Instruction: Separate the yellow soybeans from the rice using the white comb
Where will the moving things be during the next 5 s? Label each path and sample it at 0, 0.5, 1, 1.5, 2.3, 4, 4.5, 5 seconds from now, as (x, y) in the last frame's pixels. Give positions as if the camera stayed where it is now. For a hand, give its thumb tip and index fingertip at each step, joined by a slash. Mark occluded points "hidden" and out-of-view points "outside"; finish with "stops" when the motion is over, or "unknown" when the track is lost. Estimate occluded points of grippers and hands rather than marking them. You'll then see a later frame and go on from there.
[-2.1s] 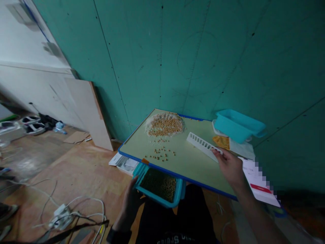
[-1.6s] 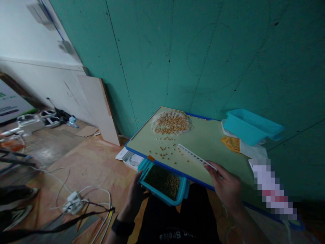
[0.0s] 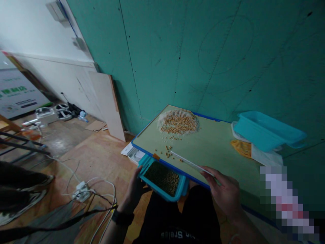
white plastic comb: (191, 164) (190, 156) (176, 150) (162, 160) (184, 132) (176, 128) (175, 128) (172, 132)
teal container with beans: (162, 178) (163, 179) (156, 174) (158, 176) (162, 181) hidden (162, 180) (160, 180)
left hand: (142, 165)/(149, 169) (142, 165)/(149, 168) (135, 162)/(139, 162) (136, 162)/(143, 167) (140, 168)/(147, 169) unknown
right hand: (203, 172)/(198, 169) (198, 164)/(194, 162) (184, 154)/(181, 153) (176, 165)/(168, 164) (192, 131)/(191, 132) (181, 126)/(181, 128) (181, 126)/(181, 128) (179, 129)/(180, 132)

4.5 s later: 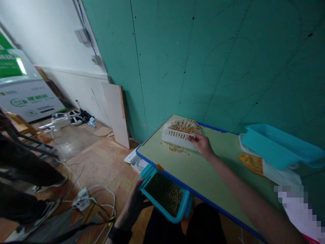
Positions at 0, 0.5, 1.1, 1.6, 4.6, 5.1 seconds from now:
white plastic comb: (180, 139) (176, 143) (172, 143) (171, 147) (184, 146) (180, 151)
teal container with beans: (165, 194) (163, 193) (157, 190) (159, 192) hidden (163, 194)
left hand: (143, 178)/(152, 179) (142, 178)/(148, 179) (135, 175)/(142, 177) (136, 178)/(144, 177) unknown
right hand: (185, 137)/(185, 139) (183, 140)/(184, 143) (178, 140)/(179, 142) (177, 143)/(177, 145) (192, 146)/(192, 146) (187, 149)/(187, 150)

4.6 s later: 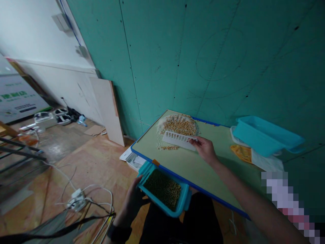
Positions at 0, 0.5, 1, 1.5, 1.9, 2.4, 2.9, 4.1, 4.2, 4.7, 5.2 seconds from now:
white plastic comb: (180, 140) (175, 145) (176, 150) (178, 157) (177, 172) (175, 142) (167, 144) (168, 145) (168, 145) (162, 148) (166, 152)
teal container with beans: hidden (160, 187) (162, 188) (166, 190) (170, 192) (164, 189) (158, 186) stops
right hand: (188, 139)/(187, 140) (183, 143)/(182, 144) (184, 148)/(184, 149) (188, 157)/(186, 159) (188, 176)/(184, 174) (183, 141)/(182, 141) (174, 142)/(175, 144) (175, 143)/(175, 144) (174, 143)/(175, 145) (169, 145)/(170, 148) (174, 149)/(174, 151)

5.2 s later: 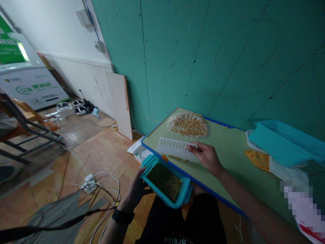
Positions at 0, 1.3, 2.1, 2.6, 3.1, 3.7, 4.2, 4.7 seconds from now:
white plastic comb: (177, 149) (177, 143) (170, 150) (169, 150) (168, 155) (165, 159) (165, 146) (183, 147)
teal container with beans: (166, 182) (167, 183) (161, 180) (162, 180) (163, 181) (163, 183) (163, 190) (165, 188)
left hand: (146, 167)/(152, 172) (145, 170)/(150, 170) (141, 168)/(146, 170) (141, 167)/(149, 170) (142, 167)/(148, 171) (143, 169)/(150, 171) (145, 175)/(147, 169) (146, 176)/(148, 173)
right hand: (186, 147)/(184, 149) (186, 143)/(185, 144) (178, 149)/(178, 151) (178, 150)/(177, 151) (178, 155)/(176, 155) (172, 164)/(166, 160) (162, 156)/(159, 149) (182, 159)/(178, 151)

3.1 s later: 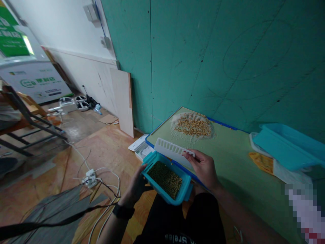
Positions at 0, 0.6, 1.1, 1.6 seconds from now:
white plastic comb: (174, 153) (171, 158) (170, 145) (188, 146)
teal container with beans: (166, 179) (167, 181) (166, 188) (167, 186)
left hand: (146, 165)/(152, 168) (147, 166)/(153, 169) (149, 172)/(149, 167) (149, 173)/(151, 171)
right hand: (184, 153)/(181, 154) (178, 163)/(171, 159) (167, 154)/(164, 147) (187, 158)/(182, 150)

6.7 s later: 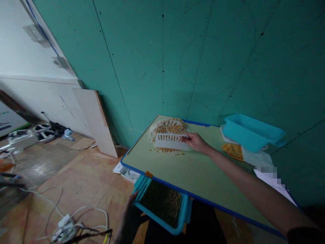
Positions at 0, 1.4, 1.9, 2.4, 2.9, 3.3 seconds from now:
white plastic comb: (172, 141) (166, 150) (165, 154) (165, 158) (168, 167) (167, 175)
right hand: (177, 139)/(178, 141) (173, 147)/(171, 147) (171, 150)/(174, 153) (172, 157)/(171, 157) (176, 168)/(172, 166) (177, 177)/(173, 178)

